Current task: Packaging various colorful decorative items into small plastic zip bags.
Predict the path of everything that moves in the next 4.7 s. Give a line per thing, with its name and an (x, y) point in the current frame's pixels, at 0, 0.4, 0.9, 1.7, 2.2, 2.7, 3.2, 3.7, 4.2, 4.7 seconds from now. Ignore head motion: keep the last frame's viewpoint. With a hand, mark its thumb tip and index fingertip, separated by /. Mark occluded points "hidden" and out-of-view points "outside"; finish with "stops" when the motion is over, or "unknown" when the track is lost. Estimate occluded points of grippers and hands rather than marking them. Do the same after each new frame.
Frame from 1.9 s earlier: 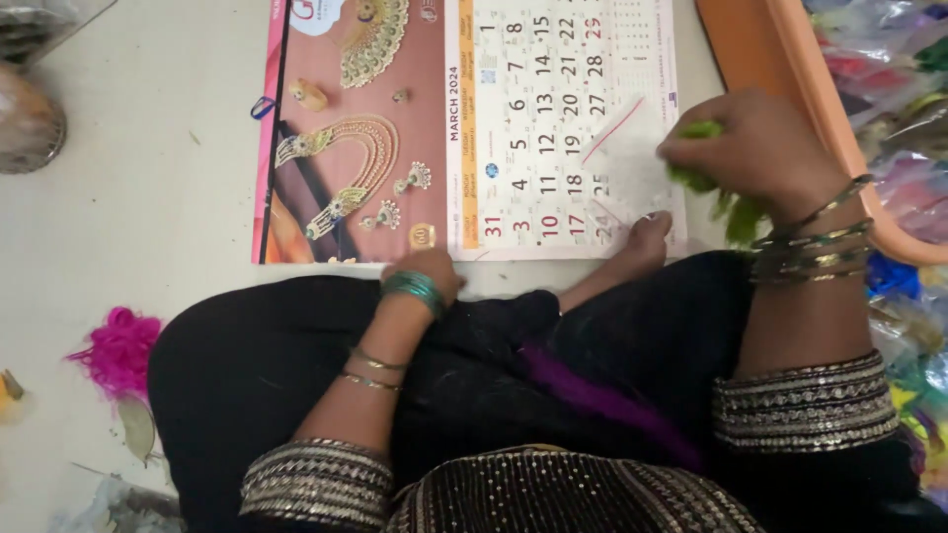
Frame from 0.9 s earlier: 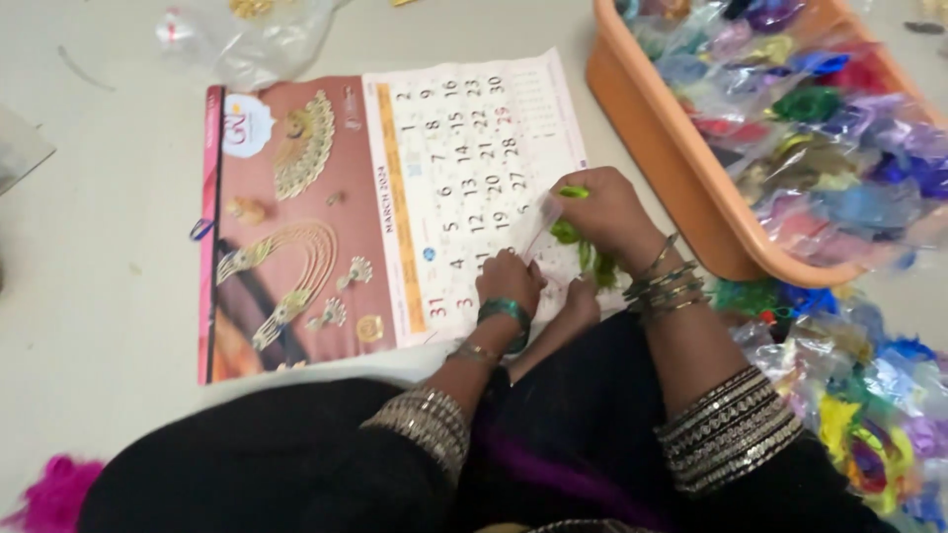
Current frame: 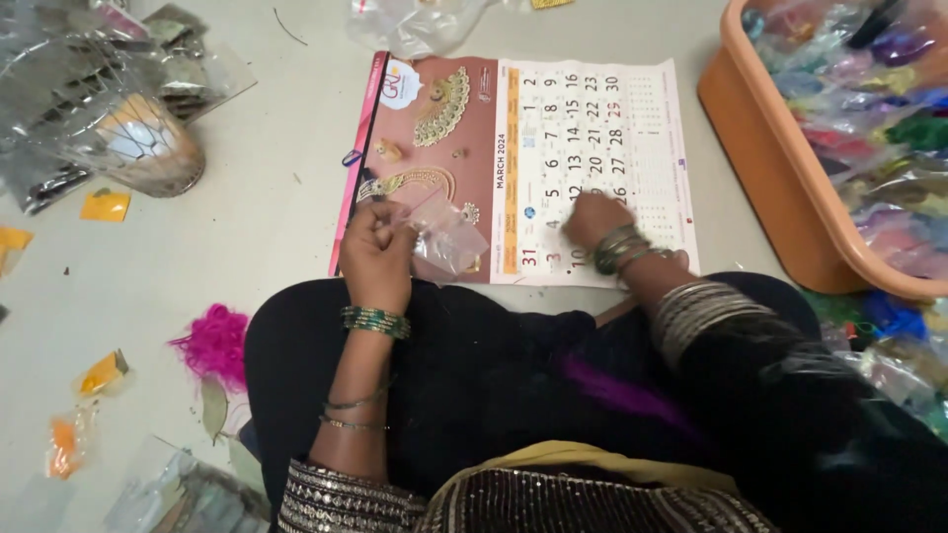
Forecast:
green thread bundle: (583, 282) (551, 307) (553, 238) (519, 217) (515, 228) (513, 196) (502, 223) (783, 280) (806, 314) (941, 360)
small clear zip bag with pink strip: (444, 237) (467, 248) (491, 227) (473, 216) (473, 214) (473, 198) (464, 208) (453, 230) (484, 305) (510, 302)
left hand: (410, 226)/(404, 215) (439, 233)/(441, 224) (479, 207)/(475, 205) (468, 203)/(473, 207) (474, 196)/(478, 201) (465, 199)/(471, 202) (454, 211)/(459, 211) (434, 217)/(423, 224) (486, 300)/(477, 290) (511, 295)/(506, 281)
right hand: (574, 223)/(585, 219) (528, 311)/(533, 310) (503, 210)/(494, 199) (498, 217)/(496, 198) (485, 217)/(484, 205) (492, 198)/(493, 196) (483, 203)/(486, 208) (798, 249)/(787, 224) (782, 296)/(784, 298) (925, 304)/(903, 297)

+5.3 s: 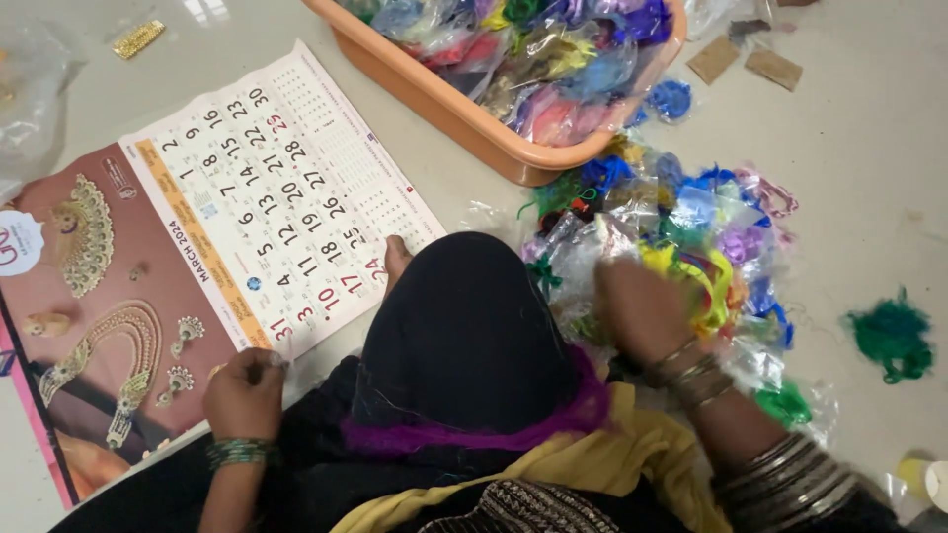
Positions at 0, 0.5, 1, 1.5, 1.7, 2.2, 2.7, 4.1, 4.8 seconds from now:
green thread bundle: (642, 251) (639, 255) (630, 239) (692, 234) (705, 226) (403, 304) (205, 385) (306, 333) (263, 336)
small clear zip bag with pink strip: (296, 382) (279, 390) (265, 398) (251, 424) (276, 414) (336, 478) (216, 407) hidden (267, 421)
larger clear zip bag: hidden hidden hidden (626, 229) (628, 211) (356, 340) (88, 361) (252, 333) (166, 373)
left hand: (282, 366)/(280, 363) (226, 349)/(254, 359) (226, 360)/(239, 371) (229, 362)/(246, 365) (264, 356)/(270, 339) (351, 453)/(353, 330) (181, 370)/(196, 392) (327, 393)/(311, 386) (148, 382)/(181, 353)
right hand: (603, 294)/(609, 288) (605, 239)/(603, 221) (608, 229)/(603, 215) (669, 191)/(667, 190) (692, 164)/(685, 166) (369, 234)/(369, 233) (130, 400)/(131, 376) (241, 302)/(240, 306) (207, 340)/(219, 344)

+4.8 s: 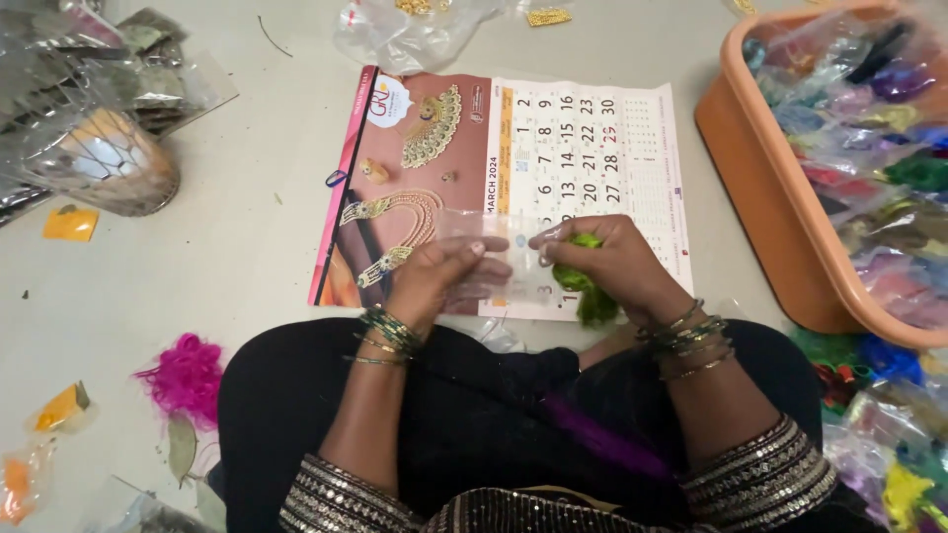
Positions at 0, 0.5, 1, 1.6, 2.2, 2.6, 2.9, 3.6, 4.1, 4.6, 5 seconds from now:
green thread bundle: (585, 274) (590, 287) (588, 275) (627, 247) (554, 266) (526, 281) (531, 276) (513, 264) (523, 257) (505, 260) (497, 268)
larger clear zip bag: (496, 255) (496, 257) (517, 255) (522, 261) (517, 268) (522, 279) (535, 276) (513, 264) (523, 257) (505, 260) (503, 271)
left hand: (483, 253)/(502, 248) (476, 244)/(497, 256) (532, 306)/(476, 171) (534, 291)/(499, 230) (532, 300)/(501, 235) (538, 304)/(501, 242) (532, 305)/(510, 246) (497, 247)/(517, 249) (482, 255)/(496, 240) (497, 261)/(510, 235) (513, 278)/(520, 255)
right hand: (548, 251)/(546, 259) (532, 276)/(533, 260) (550, 261)/(548, 254) (622, 207)/(627, 184) (539, 274)/(548, 232) (552, 306)/(540, 267) (518, 342)/(499, 283) (558, 263)/(529, 266) (592, 282)/(590, 187) (567, 273)/(541, 256) (536, 329)/(512, 255)

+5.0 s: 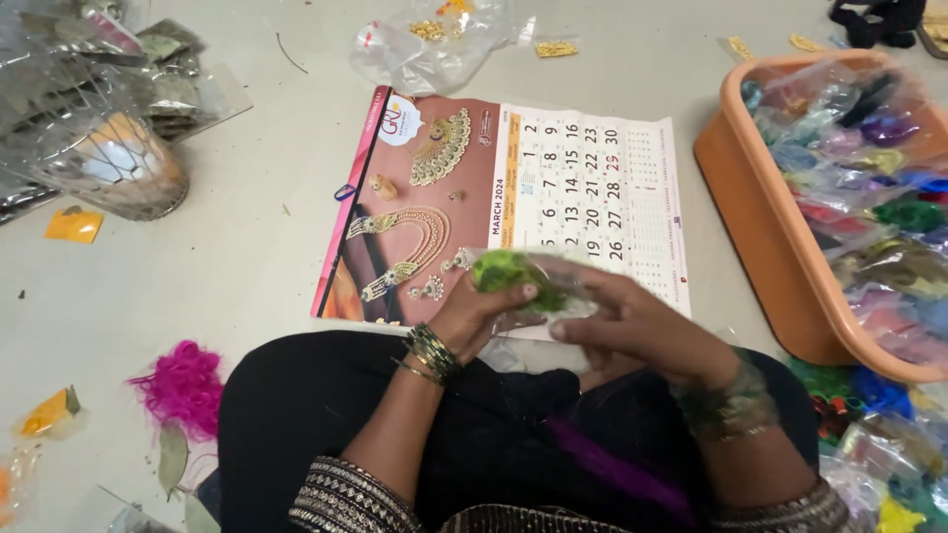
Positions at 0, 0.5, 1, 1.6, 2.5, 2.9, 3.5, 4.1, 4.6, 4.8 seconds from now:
green thread bundle: (515, 278) (531, 279) (524, 279) (527, 283) (634, 325) (828, 267) outside (900, 182) stops
larger clear zip bag: (521, 281) (534, 279) (531, 279) (530, 284) (637, 332) (828, 267) outside (900, 182) stops
left hand: (529, 290)/(534, 267) (517, 265)/(539, 256) (520, 275)/(537, 259) (525, 277)/(543, 261) (525, 297)/(531, 291) (490, 292)/(494, 291) (486, 300)/(491, 298) (473, 301)/(474, 306) (486, 294)/(488, 286) (500, 298)/(504, 289)
right hand: (559, 337)/(532, 266) (576, 319)/(561, 261) (604, 336)/(579, 257) (580, 347)/(566, 265) (671, 310)/(670, 300) (912, 259)/(904, 246) outside outside (911, 516)/(912, 502) (810, 436)/(854, 401)

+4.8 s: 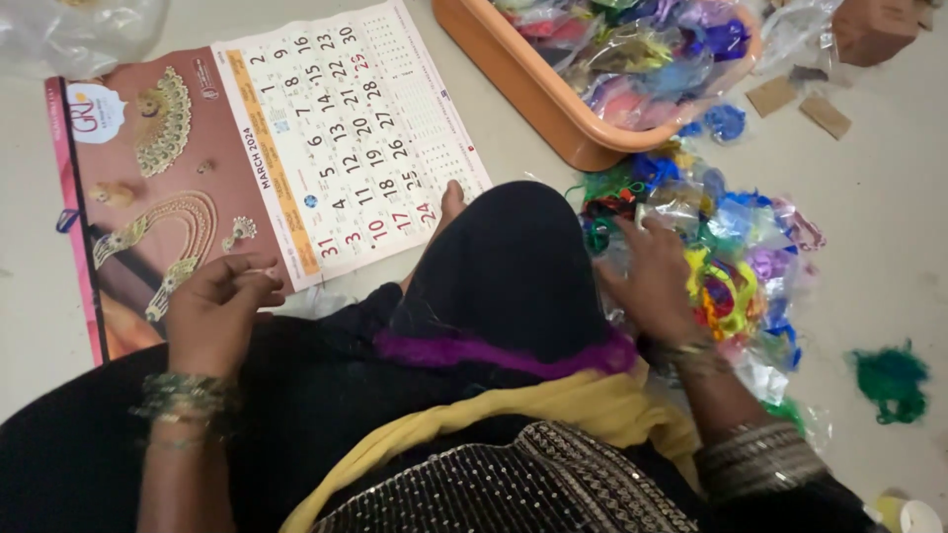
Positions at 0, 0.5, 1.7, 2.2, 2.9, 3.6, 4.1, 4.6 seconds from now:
small clear zip bag with pink strip: (314, 303) (314, 303) (314, 303) (314, 303) (314, 303) (314, 303) (243, 284) (132, 253)
lavender thread bundle: hidden hidden hidden (672, 202) (326, 287) (322, 241) (282, 129) (164, 221)
left hand: (262, 280)/(267, 267) (209, 309)/(217, 282) (248, 293)/(259, 274) (202, 259)/(209, 243) (188, 250)/(183, 233) (265, 274)/(268, 277) (319, 298)/(310, 295) (136, 215)/(135, 207)
right hand: (600, 263)/(620, 218) (612, 262)/(636, 221) (618, 252)/(694, 222) (661, 214)/(674, 219) (307, 139)/(317, 137) (318, 256)/(333, 231) (299, 92)/(268, 120) (141, 141)/(135, 183)

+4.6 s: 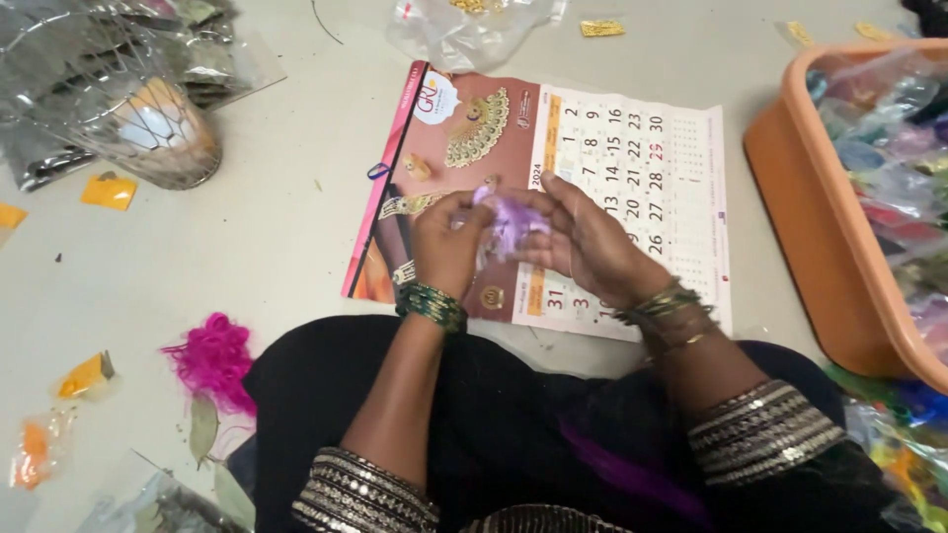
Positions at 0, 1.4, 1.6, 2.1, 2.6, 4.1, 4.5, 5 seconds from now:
small clear zip bag with pink strip: (489, 237) (529, 212) (510, 182) (514, 213) (511, 243) (501, 214) (508, 227) (525, 224)
lavender thread bundle: (511, 222) (594, 197) (585, 214) (574, 237) (578, 200) (561, 215) (574, 210) (581, 196)
left hand: (490, 207)/(487, 200) (486, 210)/(472, 174) (514, 209)/(526, 201) (497, 214)/(505, 216) (511, 216)/(509, 213) (503, 212)/(509, 214) (503, 216)/(504, 225) (520, 225)/(516, 233)
right hand: (562, 169)/(513, 187) (564, 200)/(542, 188) (556, 184)/(544, 185) (549, 219)/(534, 222) (553, 213)/(533, 195) (524, 214)/(525, 214) (534, 218)/(529, 223) (552, 198)/(552, 207)

